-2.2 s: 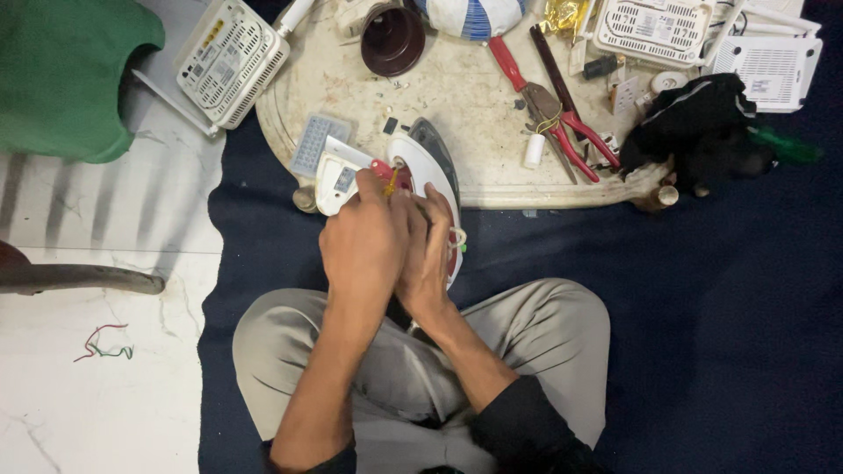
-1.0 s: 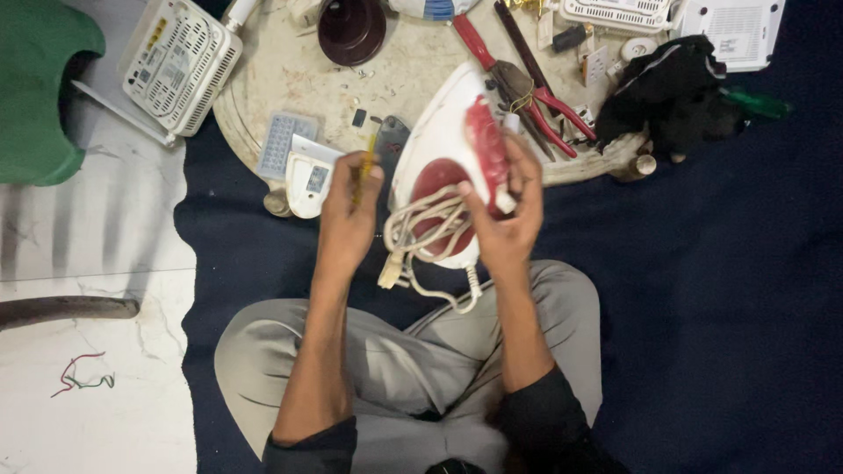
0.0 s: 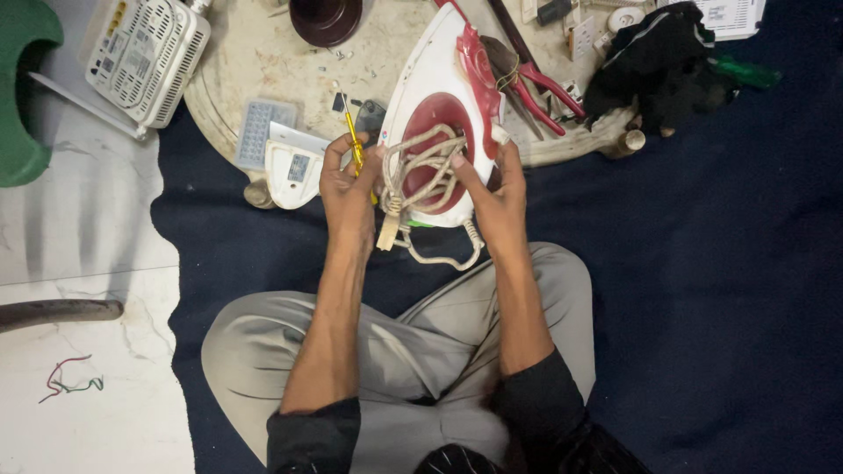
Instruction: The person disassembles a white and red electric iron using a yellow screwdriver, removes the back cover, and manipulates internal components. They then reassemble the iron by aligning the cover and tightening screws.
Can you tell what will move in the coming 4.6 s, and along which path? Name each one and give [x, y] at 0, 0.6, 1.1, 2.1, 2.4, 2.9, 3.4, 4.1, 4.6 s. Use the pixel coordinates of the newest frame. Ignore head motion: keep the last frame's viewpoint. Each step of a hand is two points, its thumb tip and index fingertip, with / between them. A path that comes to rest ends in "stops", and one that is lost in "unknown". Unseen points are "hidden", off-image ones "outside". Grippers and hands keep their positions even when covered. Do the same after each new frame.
yellow screwdriver: [357, 153] [381, 163] [395, 174] [419, 164] [421, 161] [418, 162] [396, 186] [419, 186] [424, 197]
white and red iron housing with cord: [441, 125] [496, 109] [492, 116] [514, 123] [509, 119] [502, 125] [485, 143] [480, 129] [460, 119]
dark gray iron soleplate base: [371, 121] [371, 121] [371, 121] [383, 138] [376, 135] [372, 138] [376, 147] stops
left hand: [380, 150]/[363, 135] [400, 174]/[398, 159] [411, 192]/[406, 180] [435, 188]/[424, 154] [421, 179]/[414, 150] [414, 177]/[410, 157] [414, 186]/[401, 181] [441, 195]/[427, 187] [439, 200]/[434, 196]
right hand: [454, 154]/[470, 129] [521, 140]/[527, 114] [503, 151]/[515, 123] [525, 132]/[522, 128] [519, 129]/[513, 128] [516, 138]/[508, 139] [497, 151]/[495, 153] [503, 121]/[507, 138] [460, 142]/[478, 113]

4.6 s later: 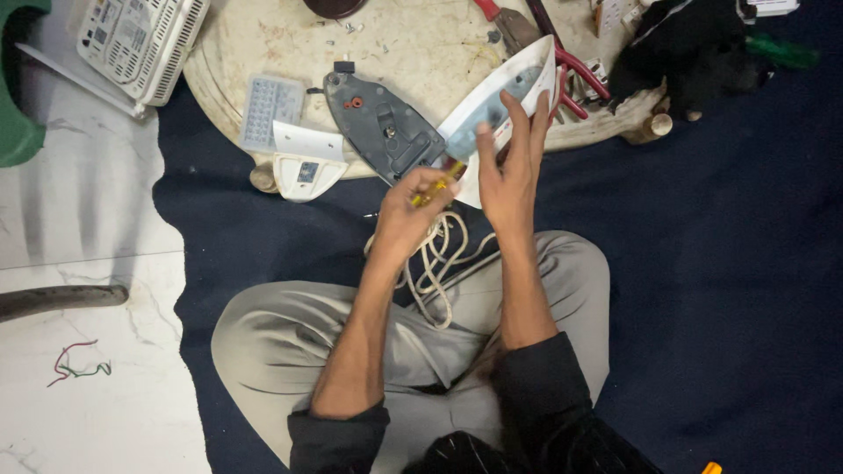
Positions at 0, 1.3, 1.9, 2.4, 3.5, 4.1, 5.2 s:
yellow screwdriver: [439, 184] [370, 179] [361, 167] [364, 161] [368, 142] [368, 131] [374, 124]
white and red iron housing with cord: [501, 116] [463, 169] stops
dark gray iron soleplate base: [385, 129] [389, 129] [391, 105] [408, 96] [439, 83] [426, 115] [453, 121]
left hand: [456, 188]/[449, 183] [397, 165]/[388, 170] [399, 158]/[377, 147] [404, 159]/[382, 141] [398, 140]/[367, 105] [388, 138]/[378, 104] [383, 147]/[363, 90]
right hand: [483, 127]/[505, 94] [399, 185]/[431, 126] [391, 186]/[447, 85] [404, 121]/[450, 49] [466, 88]/[473, 65] [451, 130]/[465, 95] [473, 115]/[482, 82]

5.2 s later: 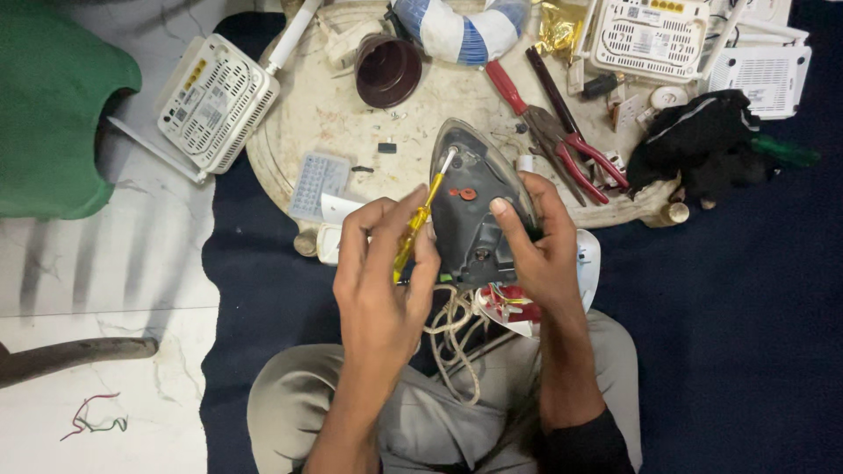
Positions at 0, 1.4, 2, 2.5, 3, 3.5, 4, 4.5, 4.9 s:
yellow screwdriver: [420, 219] [412, 210] [410, 205] [411, 207] [440, 212] [447, 218] [451, 227] [449, 214] [444, 217]
dark gray iron soleplate base: [477, 207] [478, 195] [477, 196] [480, 196] [494, 205] [494, 201] [492, 213] [475, 207] [473, 208]
left hand: [425, 236]/[415, 192] [418, 226]/[392, 208] [418, 224]/[389, 202] [416, 223]/[395, 202] [430, 240]/[414, 210] [440, 246]/[428, 227] [451, 249]/[428, 225] [447, 244]/[433, 216] [438, 234]/[434, 227]
right hand: [496, 204]/[503, 177] [493, 197]/[509, 163] [490, 205]/[506, 169] [491, 210]/[512, 170] [483, 212]/[518, 164] [485, 205]/[518, 167] [480, 219]/[516, 160] [463, 196]/[487, 150] [462, 199]/[488, 150]

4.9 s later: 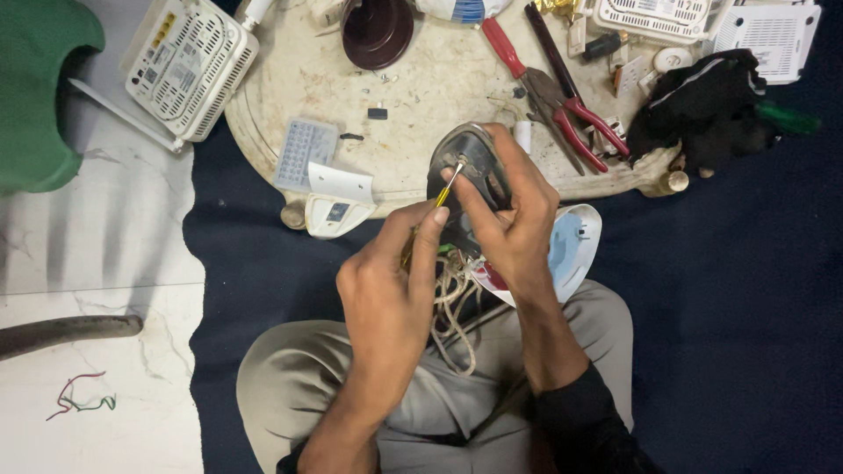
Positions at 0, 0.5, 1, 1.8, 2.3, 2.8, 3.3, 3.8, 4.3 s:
yellow screwdriver: [441, 199] [443, 200] [437, 202] [440, 201] [439, 196] [424, 201] stops
dark gray iron soleplate base: [472, 188] [469, 186] [468, 188] [466, 187] [466, 186] [454, 189] stops
left hand: [435, 218]/[430, 209] [435, 213]/[441, 219] [434, 221]/[426, 210] [425, 214]/[435, 222] [432, 231]/[427, 192] [410, 215]/[421, 221] [419, 228]/[415, 197] [418, 214]/[410, 206] [411, 209]/[412, 217]
right hand: [459, 178]/[489, 123] [458, 178]/[493, 125] [452, 177]/[488, 131] [454, 180]/[491, 130] [453, 178]/[489, 129] [444, 180]/[475, 132] stops

